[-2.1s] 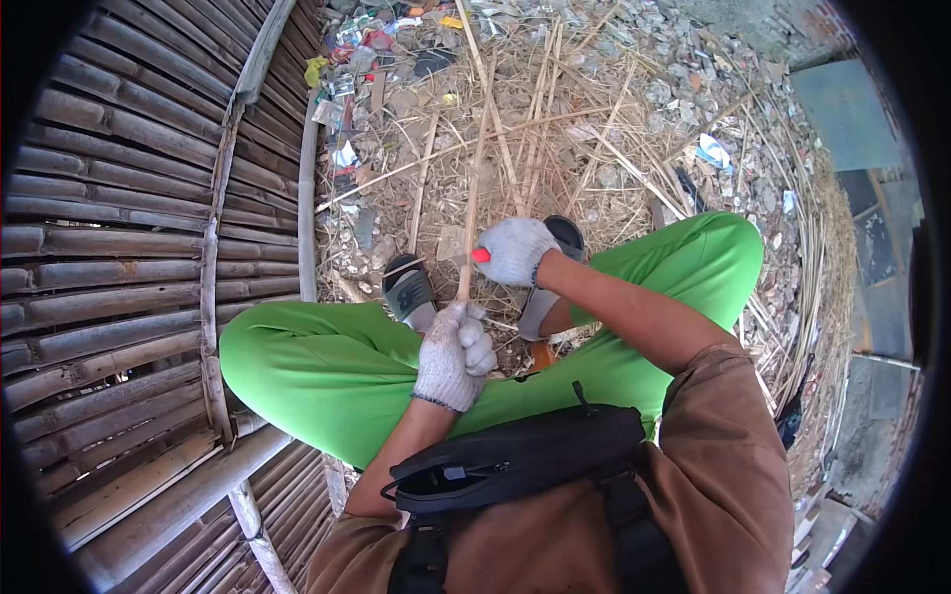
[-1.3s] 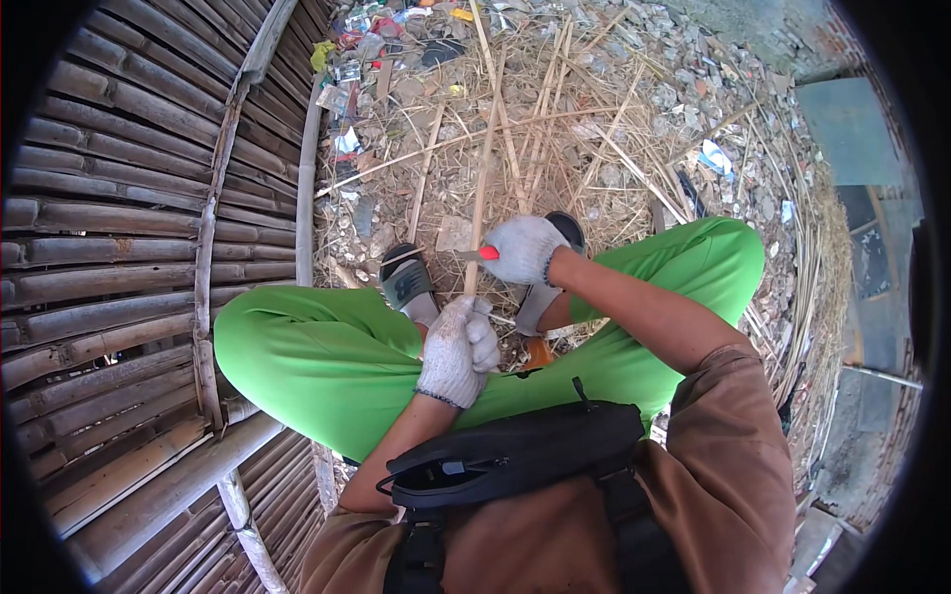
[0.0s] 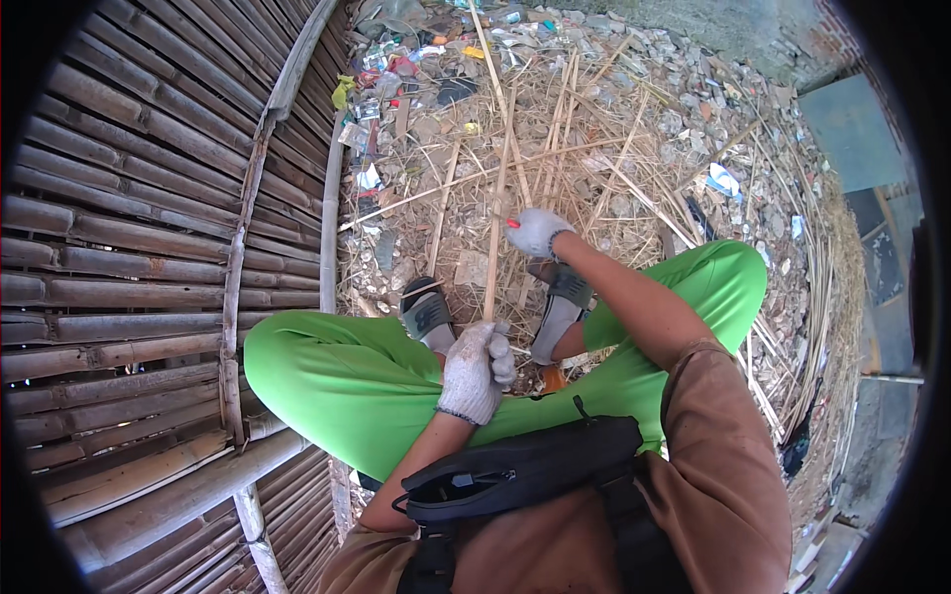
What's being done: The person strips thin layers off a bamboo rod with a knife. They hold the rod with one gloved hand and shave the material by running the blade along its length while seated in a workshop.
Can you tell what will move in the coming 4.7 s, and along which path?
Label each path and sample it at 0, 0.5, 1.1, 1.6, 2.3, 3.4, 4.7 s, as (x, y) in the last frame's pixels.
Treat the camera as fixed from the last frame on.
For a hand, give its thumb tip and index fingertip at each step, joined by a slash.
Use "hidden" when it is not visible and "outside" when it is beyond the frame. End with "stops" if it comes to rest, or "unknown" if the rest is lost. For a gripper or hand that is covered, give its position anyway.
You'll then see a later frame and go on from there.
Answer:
red-handled knife: (511, 223) (497, 292) (555, 217) (515, 192) (511, 163) (509, 304) (523, 262)
left hand: (486, 322)/(501, 325) (491, 326)/(496, 332) (498, 324)/(506, 329) (506, 330)/(509, 328) (501, 327)/(504, 329) (508, 328)/(509, 330) (487, 317)/(493, 316)
right hand: (507, 232)/(519, 242) (508, 299)/(516, 293) (533, 223)/(546, 240) (496, 199)/(514, 214) (486, 175)/(498, 184) (509, 313)/(526, 309) (520, 269)/(537, 265)

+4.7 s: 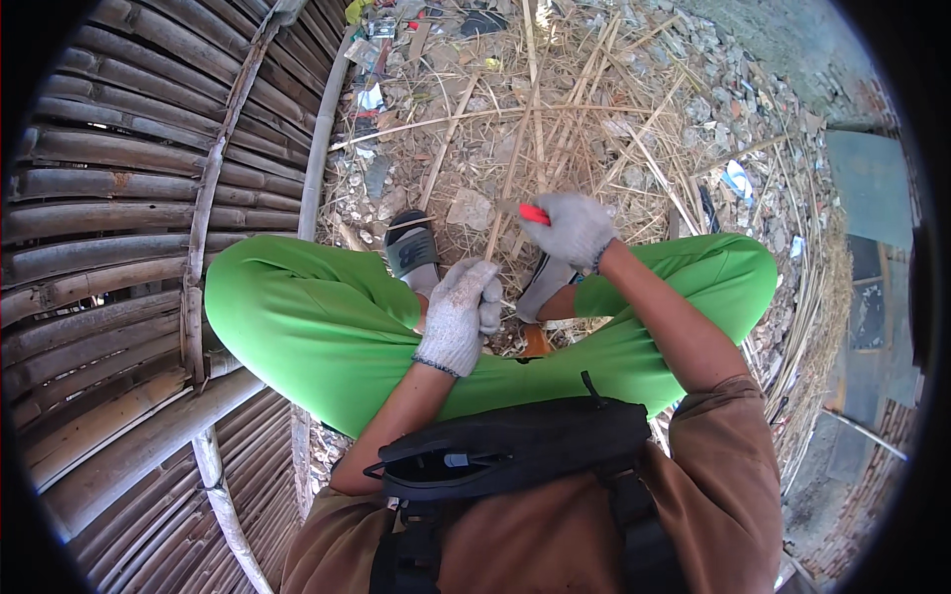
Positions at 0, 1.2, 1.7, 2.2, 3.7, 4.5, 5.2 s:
red-handled knife: (530, 212) (538, 145) (506, 256) (514, 224) (536, 147) (523, 221) (527, 199)
left hand: (487, 267)/(492, 266) (495, 271)/(497, 269) (490, 268)/(489, 262) (489, 272)/(492, 271) (490, 273)/(492, 274) (495, 278)/(486, 278) (494, 285)/(487, 287)
right hand: (527, 220)/(545, 218) (539, 155)/(553, 160) (510, 258)/(526, 262) (519, 233)/(533, 236) (545, 160)/(554, 161) (531, 235)/(545, 237) (541, 212)/(552, 210)

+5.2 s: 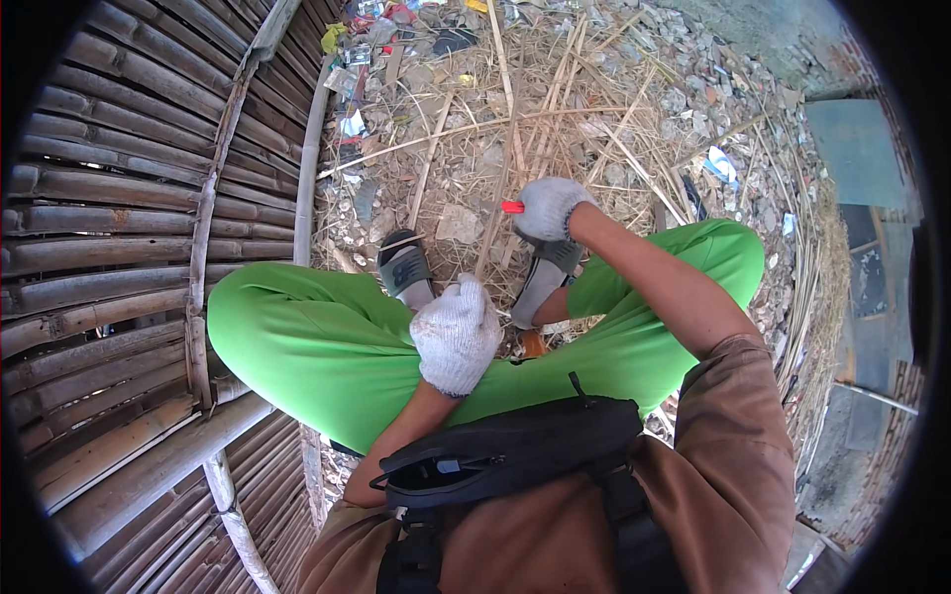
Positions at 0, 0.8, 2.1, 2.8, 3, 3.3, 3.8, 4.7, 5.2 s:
long thin bamboo strip: (502, 181) (502, 181) (494, 191) (485, 181) (488, 177) (488, 179) (484, 184) (480, 174) (486, 181)
red-handled knife: (510, 206) (502, 255) (518, 182) (494, 240) (489, 247) (500, 207) (511, 158) (483, 260) (498, 227)
left hand: (482, 292)/(474, 294) (483, 293)/(475, 286) (471, 279)/(472, 275) (459, 276)/(464, 272) (462, 279)/(463, 275) (466, 280)/(464, 277) (465, 283)/(463, 278) (465, 282)/(463, 282) (471, 286)/(468, 285)
right hand: (523, 218)/(535, 215) (513, 262)/(529, 261) (518, 190)/(535, 194) (495, 248)/(511, 249) (493, 256)/(512, 258) (508, 221)/(520, 221) (517, 168)/(531, 169) (496, 260)/(510, 259) (505, 244)/(519, 245)

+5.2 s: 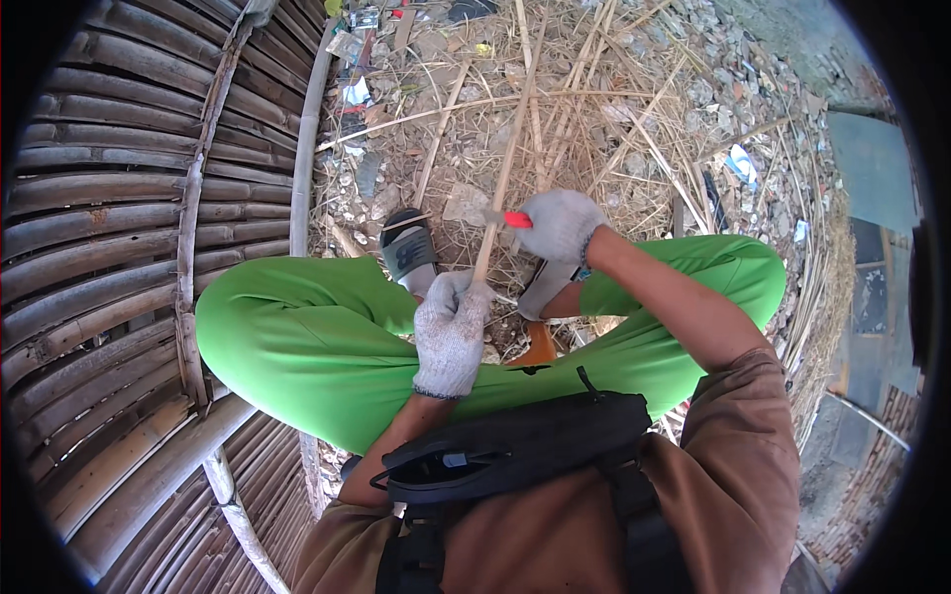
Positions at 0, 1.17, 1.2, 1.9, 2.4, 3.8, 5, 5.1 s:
long thin bamboo strip: (505, 171) (524, 175) (526, 169) (522, 179) (515, 198) (517, 173) (517, 162) (519, 158)
red-handled knife: (513, 218) (537, 192) (530, 205) (502, 237) (517, 177) (505, 261) (525, 138) (525, 131)
left hand: (483, 287)/(480, 285) (492, 281)/(506, 285) (492, 280)/(507, 285) (484, 274)/(497, 286) (486, 277)/(499, 287) (484, 272)/(493, 282) (484, 265)/(494, 275) (480, 261)/(494, 272)
right hand: (520, 239)/(534, 238) (537, 196)/(545, 195) (533, 206)/(543, 206) (509, 241)/(520, 244) (521, 183)/(531, 185) (505, 265)/(522, 265) (527, 143)/(537, 144) (523, 138)/(533, 140)

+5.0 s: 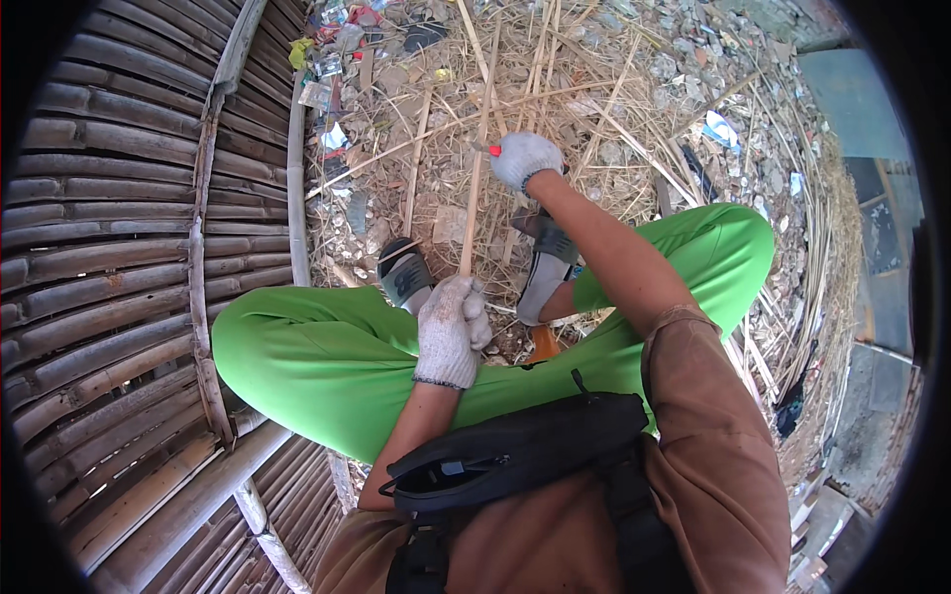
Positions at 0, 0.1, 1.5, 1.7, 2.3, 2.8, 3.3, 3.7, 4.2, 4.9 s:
red-handled knife: (493, 150) (493, 144) (488, 253) (484, 269) (475, 235) (481, 264) (482, 258) (482, 192) (502, 146) (473, 255)
right hand: (495, 155)/(507, 153) (491, 151)/(503, 151) (491, 257)/(505, 254) (488, 273)/(503, 270) (485, 236)/(498, 235) (487, 267)/(502, 262) (487, 261)/(501, 257) (488, 201)/(499, 198) (487, 168)/(495, 173) (481, 259)/(492, 255)

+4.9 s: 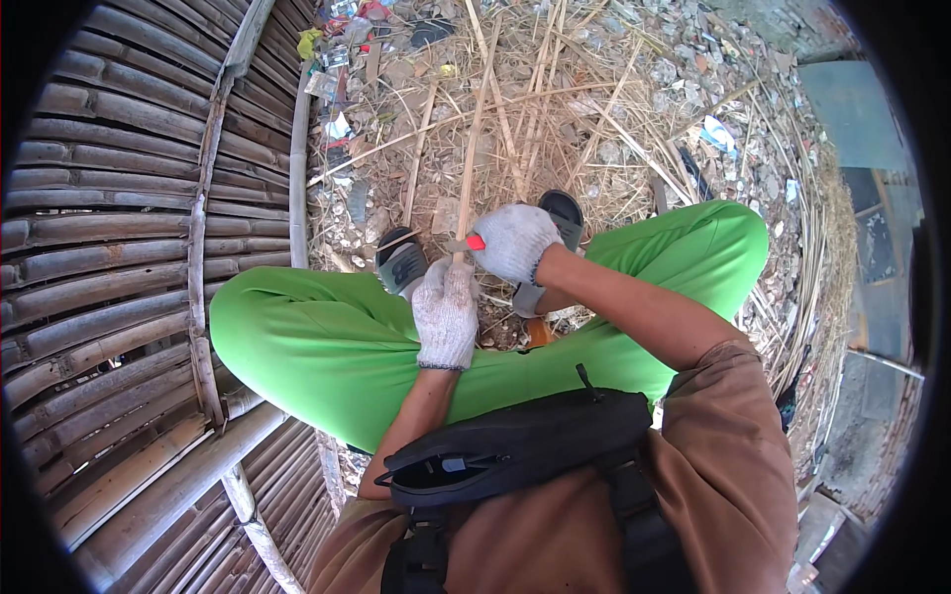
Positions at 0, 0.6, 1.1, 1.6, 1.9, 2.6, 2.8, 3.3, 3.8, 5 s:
red-handled knife: (473, 244) (484, 143) (483, 201) (477, 216) (494, 144) (499, 177) (479, 219) (481, 180) (482, 253) (477, 155)
left hand: (462, 266)/(464, 261) (468, 266)/(474, 268) (468, 264)/(471, 255) (466, 267)/(465, 271) (477, 269)/(470, 269) (466, 261)/(482, 264) (456, 257)/(476, 269) (466, 266)/(482, 281) stops
right hand: (481, 247)/(492, 244) (490, 150)/(502, 150) (488, 211)/(501, 210) (487, 220)/(502, 220) (497, 153)/(509, 149) (493, 190)/(509, 192) (482, 226)/(496, 225) (487, 190)/(500, 189) (487, 254)/(505, 252) (484, 163)/(497, 163)

